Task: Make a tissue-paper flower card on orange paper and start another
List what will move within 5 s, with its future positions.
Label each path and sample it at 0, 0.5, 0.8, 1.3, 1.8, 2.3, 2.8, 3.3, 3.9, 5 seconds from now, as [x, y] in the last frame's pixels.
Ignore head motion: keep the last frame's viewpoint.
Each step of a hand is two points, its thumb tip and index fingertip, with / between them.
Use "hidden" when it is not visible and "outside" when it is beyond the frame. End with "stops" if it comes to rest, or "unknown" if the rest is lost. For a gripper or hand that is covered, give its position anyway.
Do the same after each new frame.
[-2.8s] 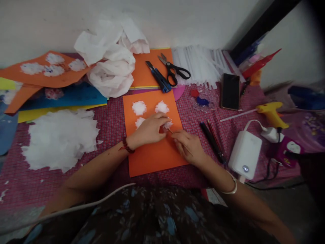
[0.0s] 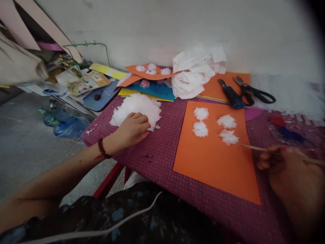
thin wooden stick: hidden [283, 153] [278, 151] [296, 157] [282, 148] [271, 146] [268, 148] [266, 153] [266, 154] [311, 159]
small white tissue square: hidden hidden hidden [164, 123] [230, 149] [240, 144] [238, 143] [232, 139] [232, 139] [245, 135]
left hand: [148, 130]/[148, 130] [146, 128]/[147, 129] [147, 123]/[146, 125] [163, 126]/[156, 125] [232, 144]/[223, 146] [242, 141]/[233, 142] [230, 146]/[242, 132] [226, 147]/[237, 134] [226, 148]/[237, 133] [253, 139]/[253, 141]

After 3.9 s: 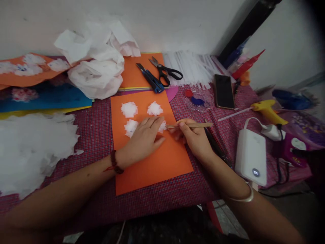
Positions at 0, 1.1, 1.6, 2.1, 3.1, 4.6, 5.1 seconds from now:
thin wooden stick: [188, 126] [205, 118] [198, 121] hidden hidden [79, 126] [79, 126]
yellow hot glue gun: [266, 109] [266, 109] [266, 109] [266, 109] hidden [189, 117] [188, 117]
left hand: [160, 137]/[163, 119] [171, 123]/[171, 125] unknown
right hand: [179, 121]/[177, 128] [203, 109]/[198, 120] [192, 116]/[189, 124] [153, 167]/[141, 149] unknown

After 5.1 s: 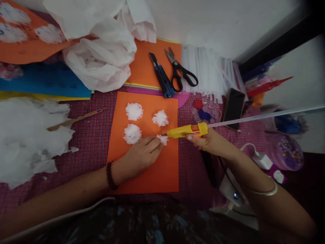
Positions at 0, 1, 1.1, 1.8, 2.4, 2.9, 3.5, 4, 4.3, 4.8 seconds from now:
yellow hot glue gun: [192, 131] [193, 132] [195, 130] [206, 134] [221, 136] [293, 132] [256, 135] stops
left hand: [160, 150]/[162, 145] [159, 150]/[162, 146] [159, 150]/[162, 146] [161, 146]/[162, 133] [159, 142]/[160, 134] [159, 143]/[163, 129] [129, 132]/[137, 117] [58, 203]/[86, 192] [100, 188]/[112, 177] [86, 198]/[98, 191]
right hand: [184, 135]/[185, 138] [185, 138]/[185, 138] [187, 137]/[189, 137] [200, 138]/[200, 144] [215, 141]/[205, 146] [275, 140]/[275, 134] [272, 139]/[269, 141] [170, 154]/[171, 140] [156, 155]/[162, 138] [162, 155]/[165, 142]

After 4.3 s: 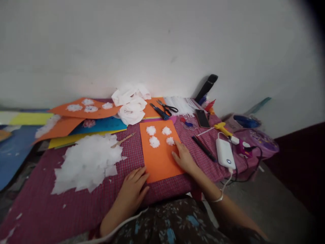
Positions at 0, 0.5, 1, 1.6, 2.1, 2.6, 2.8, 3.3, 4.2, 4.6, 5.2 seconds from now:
red pencil: [206, 146] [206, 146] [206, 146] [206, 146] [206, 146] [206, 146] [201, 140] [213, 134] [183, 137] [181, 137] [176, 134]
left hand: [143, 186]/[149, 176] [139, 189]/[145, 184] [141, 175]/[141, 164] [141, 181]/[141, 168] unknown
right hand: [173, 153]/[172, 141] [176, 151]/[175, 143] [178, 153]/[176, 144] [182, 158]/[179, 149] [192, 168]/[187, 159] [206, 144]/[204, 146] [201, 142]/[202, 143] [211, 132]/[209, 130] [182, 135]/[178, 139] [180, 134]/[177, 139] [174, 134]/[171, 135]

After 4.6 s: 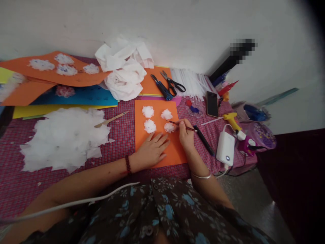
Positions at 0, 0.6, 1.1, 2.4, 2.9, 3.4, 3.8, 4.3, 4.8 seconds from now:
red pencil: [183, 126] [176, 121] [181, 124] [181, 125] [182, 125] [178, 125] [178, 140] [181, 143] [182, 146]
left hand: [167, 154]/[170, 142] [167, 155]/[169, 146] [169, 161]/[170, 154] [169, 160]/[168, 155] [168, 160]/[169, 155] [169, 161]/[169, 156] [168, 161]/[169, 157] [170, 165]/[169, 155] [157, 178]/[160, 165]
right hand: [181, 121]/[177, 126] [175, 120]/[170, 120] [181, 121]/[177, 123] [178, 122]/[175, 125] [180, 123]/[177, 126] [177, 122]/[174, 124] [179, 139]/[175, 137] [180, 141]/[177, 140] [178, 143]/[174, 141]

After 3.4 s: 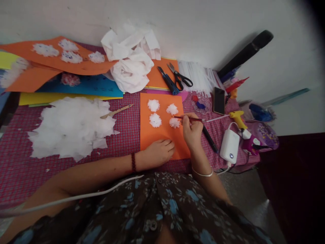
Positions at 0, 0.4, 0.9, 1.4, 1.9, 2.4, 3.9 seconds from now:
red pencil: [188, 119] [188, 135] [188, 137] [187, 140] [184, 145] [185, 144] [181, 154]
left hand: [172, 155]/[173, 150] [172, 155]/[173, 151] [173, 159]/[173, 150] [161, 171]/[164, 159] [156, 166]/[157, 158] [154, 165]/[155, 162] [153, 164]/[152, 162]
right hand: [184, 116]/[180, 118] [185, 133]/[180, 131] [185, 136]/[182, 134] [184, 138]/[179, 136] [181, 143]/[177, 141] [182, 142]/[178, 140] [178, 152]/[174, 150]

